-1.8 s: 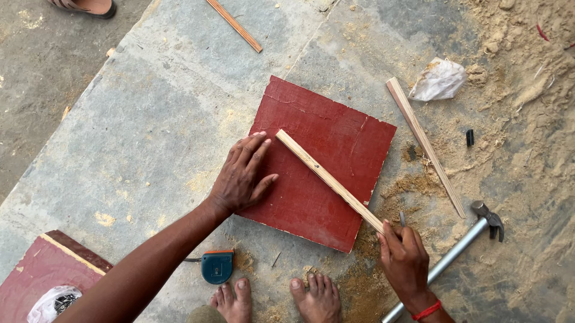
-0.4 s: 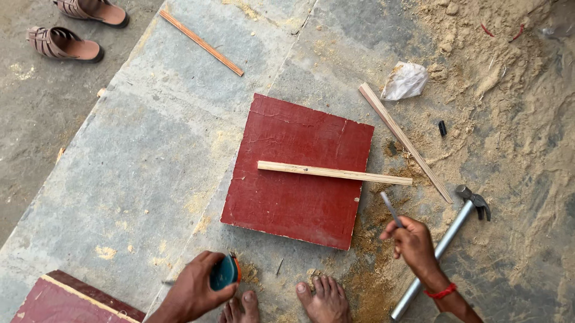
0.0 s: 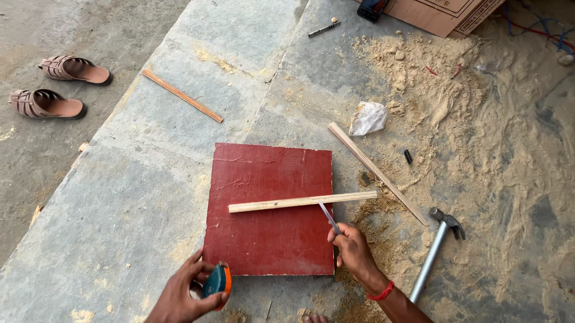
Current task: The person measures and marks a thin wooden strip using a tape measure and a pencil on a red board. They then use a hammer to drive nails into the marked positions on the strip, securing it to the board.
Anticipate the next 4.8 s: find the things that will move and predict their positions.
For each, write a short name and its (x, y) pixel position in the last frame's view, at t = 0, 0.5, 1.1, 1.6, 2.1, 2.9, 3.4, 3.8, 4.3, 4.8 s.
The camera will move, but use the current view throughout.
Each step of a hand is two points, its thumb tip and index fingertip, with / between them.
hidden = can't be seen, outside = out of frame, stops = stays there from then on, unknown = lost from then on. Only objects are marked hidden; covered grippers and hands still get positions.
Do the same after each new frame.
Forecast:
teal and orange tape measure: (217, 283) (207, 310) (230, 241) (225, 224) (224, 221) (230, 219) (228, 220) (229, 217) (226, 213) (223, 221)
slim gray pen: (330, 219) (309, 235) (334, 197) (354, 187) (339, 198) (328, 194) (329, 193) (333, 193) outside outside
left hand: (223, 293)/(214, 278) (213, 303)/(219, 307) (244, 252)/(232, 234) (233, 221)/(230, 222) (227, 219)/(227, 219) (230, 217)/(232, 216) (229, 217)/(233, 215) (229, 218)/(234, 213) (227, 215)/(231, 211) (224, 223)/(231, 216)
right hand: (338, 241)/(331, 244) (318, 254)/(321, 268) (327, 217)/(329, 221) (345, 199)/(347, 199) (333, 206)/(335, 208) outside outside outside outside outside

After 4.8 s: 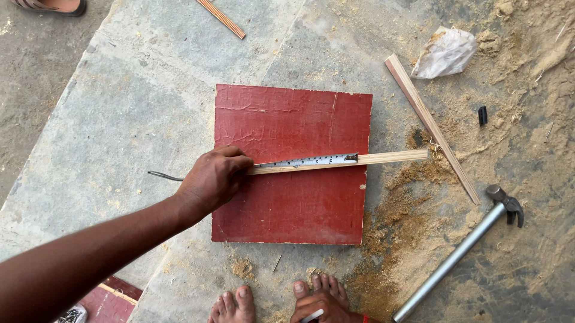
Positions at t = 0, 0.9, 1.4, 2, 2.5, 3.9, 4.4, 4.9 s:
teal and orange tape measure: (241, 177) (219, 190) stops
slim gray pen: (311, 317) (311, 308) (313, 306) (313, 307) (312, 306) (312, 309) (317, 318) outside
left hand: (243, 172)/(251, 164) (235, 166)/(244, 160) (235, 166)/(245, 159) (232, 167)/(244, 160) (229, 166)/(243, 160) stops
right hand: (298, 312)/(297, 311) (295, 316)/(290, 312) (296, 317)/(291, 310) (297, 317)/(292, 313) (295, 316)/(291, 312) (293, 321)/(292, 317) (300, 271)/(318, 262) (302, 312)/(302, 298)

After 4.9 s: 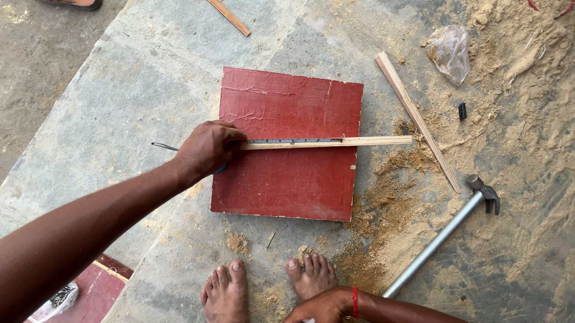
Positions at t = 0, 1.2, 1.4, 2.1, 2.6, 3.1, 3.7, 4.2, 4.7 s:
teal and orange tape measure: (221, 167) (219, 170) (218, 172) (223, 165) (221, 163) (217, 164) (211, 166) stops
slim gray pen: (308, 320) (395, 256) (419, 211) (349, 134) (345, 131) (356, 145) (334, 294) stops
right hand: (291, 306)/(292, 294) (365, 262)/(361, 271) (396, 214)/(399, 216) (321, 247)/(340, 240) (322, 245)/(339, 241) (317, 246)/(335, 241) (336, 295)/(324, 294) (329, 295)/(322, 295) (329, 294)/(318, 296)

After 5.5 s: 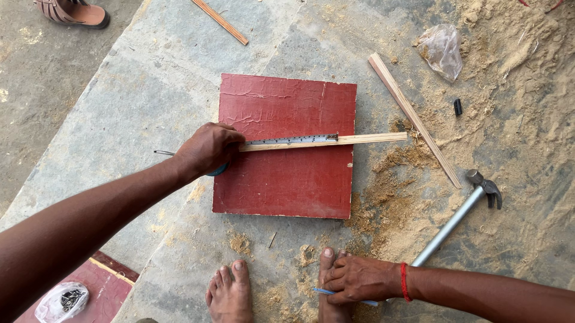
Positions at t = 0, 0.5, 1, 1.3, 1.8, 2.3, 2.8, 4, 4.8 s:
slim gray pen: (343, 296) (343, 297) (349, 287) (366, 211) (350, 134) (350, 136) (349, 135) (362, 140) (361, 141)
right hand: (343, 298)/(333, 299) (343, 298)/(332, 300) (343, 289)/(340, 286) (343, 207)/(345, 208) (331, 139)/(331, 130) (331, 139)/(331, 133) (330, 138)/(330, 133) (344, 137)/(340, 136) (342, 138)/(339, 136)

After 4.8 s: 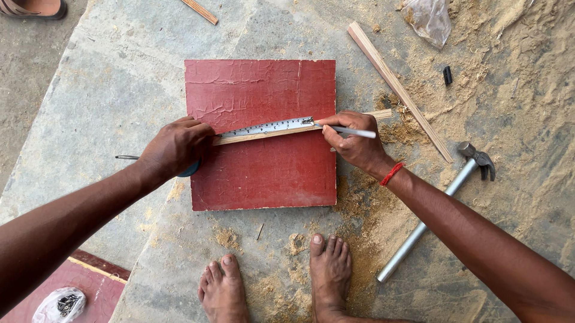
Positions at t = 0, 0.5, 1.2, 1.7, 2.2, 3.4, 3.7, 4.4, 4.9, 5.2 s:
slim gray pen: (347, 130) (347, 131) (348, 129) (347, 130) (379, 116) (369, 119) (359, 116) (327, 123) (339, 113) (352, 111)
right hand: (326, 128)/(322, 126) (326, 129)/(322, 125) (323, 130)/(322, 127) (324, 132)/(322, 130) (353, 119)/(350, 120) (345, 123)/(343, 124) (335, 109)/(333, 102) (307, 130)/(309, 120) (323, 121)/(324, 120) (334, 119)/(335, 118)

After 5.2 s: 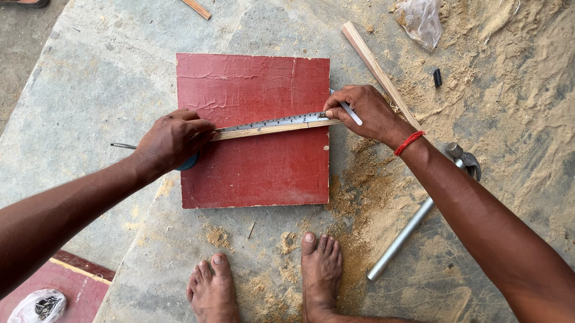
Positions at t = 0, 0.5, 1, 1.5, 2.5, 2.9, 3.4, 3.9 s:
slim gray pen: (347, 108) (343, 112) (341, 112) (379, 98) (361, 115) (363, 113) (337, 107) (337, 106)
right hand: (329, 115)/(330, 115) (323, 116)/(324, 114) (322, 115)/(324, 114) (365, 89)/(348, 92) (340, 117)/(337, 117) (343, 119)/(338, 123) (324, 119)/(323, 112) (324, 117)/(322, 112)

